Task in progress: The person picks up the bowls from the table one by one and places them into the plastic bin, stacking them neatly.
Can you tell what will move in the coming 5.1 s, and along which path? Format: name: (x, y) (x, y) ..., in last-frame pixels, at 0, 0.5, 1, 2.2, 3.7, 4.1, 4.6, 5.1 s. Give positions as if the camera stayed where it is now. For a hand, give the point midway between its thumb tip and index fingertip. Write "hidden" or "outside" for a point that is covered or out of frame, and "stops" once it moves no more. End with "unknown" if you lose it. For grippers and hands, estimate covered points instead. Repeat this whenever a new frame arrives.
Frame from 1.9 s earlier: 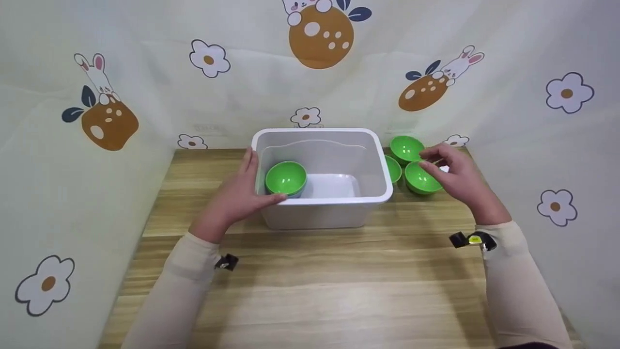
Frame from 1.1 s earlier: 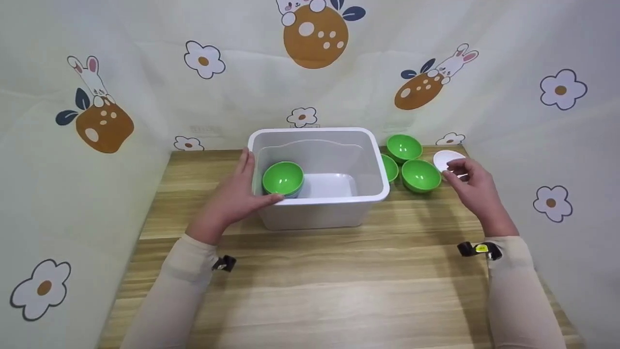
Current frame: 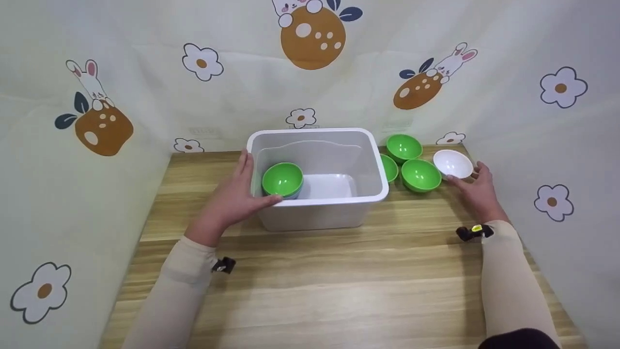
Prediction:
white bowl: (452, 165) (453, 164) (452, 165) (458, 159) (418, 135) (404, 135) (387, 137) (366, 140)
right hand: (461, 171) (459, 169) (456, 169) (457, 165) (422, 141) (407, 139) (390, 142) (370, 146)

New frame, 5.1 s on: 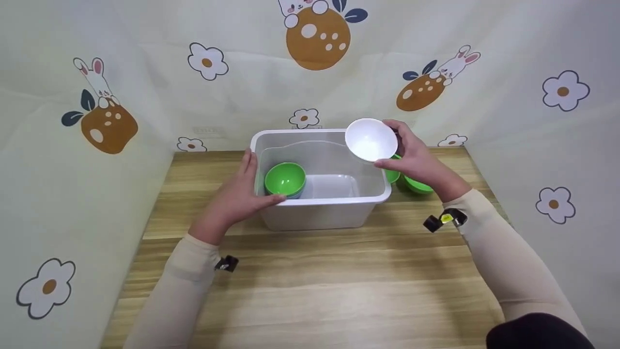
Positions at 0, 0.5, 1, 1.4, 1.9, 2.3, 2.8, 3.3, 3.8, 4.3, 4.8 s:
white bowl: (371, 140) (348, 142) (327, 144) (315, 145) (301, 146) (295, 143) (291, 143) (287, 154) (283, 164) (282, 169) (283, 175)
right hand: (373, 146) (351, 147) (329, 149) (318, 149) (304, 149) (298, 146) (294, 146) (289, 156) (285, 168) (282, 174) (283, 179)

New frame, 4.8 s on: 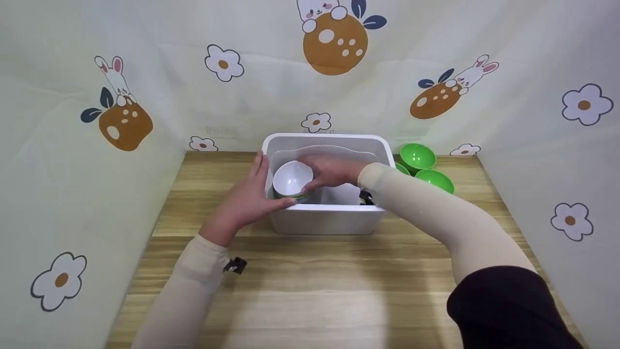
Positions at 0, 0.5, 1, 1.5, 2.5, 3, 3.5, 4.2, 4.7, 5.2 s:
right hand: (293, 182) (294, 185) (297, 185) (302, 178) (338, 160) (375, 161) (396, 171) (422, 180) (437, 182) (437, 186)

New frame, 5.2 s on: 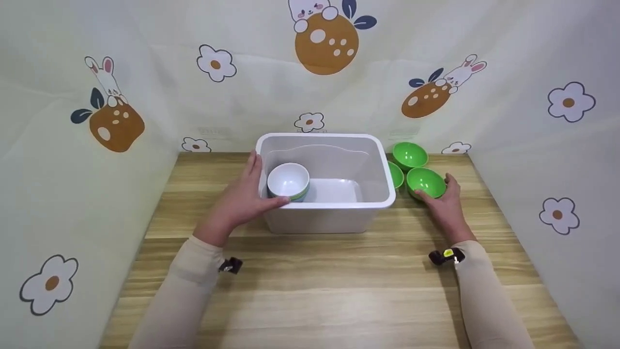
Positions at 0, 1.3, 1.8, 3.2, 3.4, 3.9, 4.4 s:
green bowl: (425, 184) (426, 184) (425, 184) (427, 175) (427, 173) (422, 166) (419, 162)
right hand: (429, 184) (425, 186) (424, 186) (427, 176) (426, 174) (423, 168) (421, 162)

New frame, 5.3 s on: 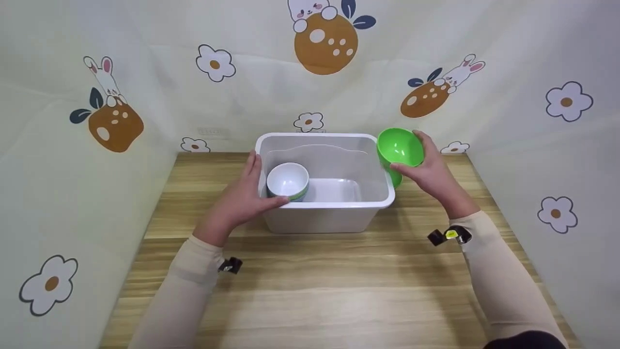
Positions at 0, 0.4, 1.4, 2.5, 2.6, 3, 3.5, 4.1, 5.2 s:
green bowl: (400, 149) (386, 146) (356, 148) (325, 152) (322, 151) (312, 150) (302, 147) (296, 151) (286, 168)
right hand: (399, 151) (384, 148) (354, 151) (323, 154) (320, 154) (310, 152) (300, 149) (294, 153) (285, 171)

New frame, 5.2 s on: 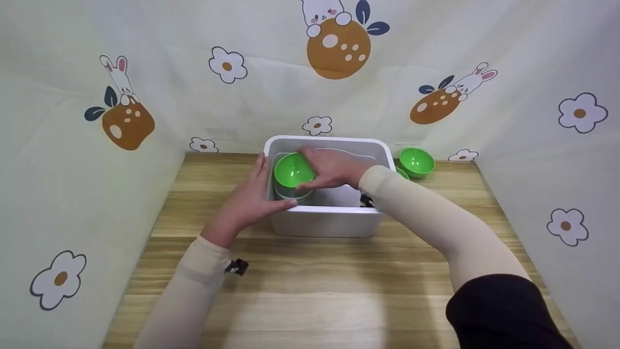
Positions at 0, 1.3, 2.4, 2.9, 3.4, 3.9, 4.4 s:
right hand: (293, 174) (291, 180) (294, 184) (307, 174) (332, 159) (381, 155) (403, 169)

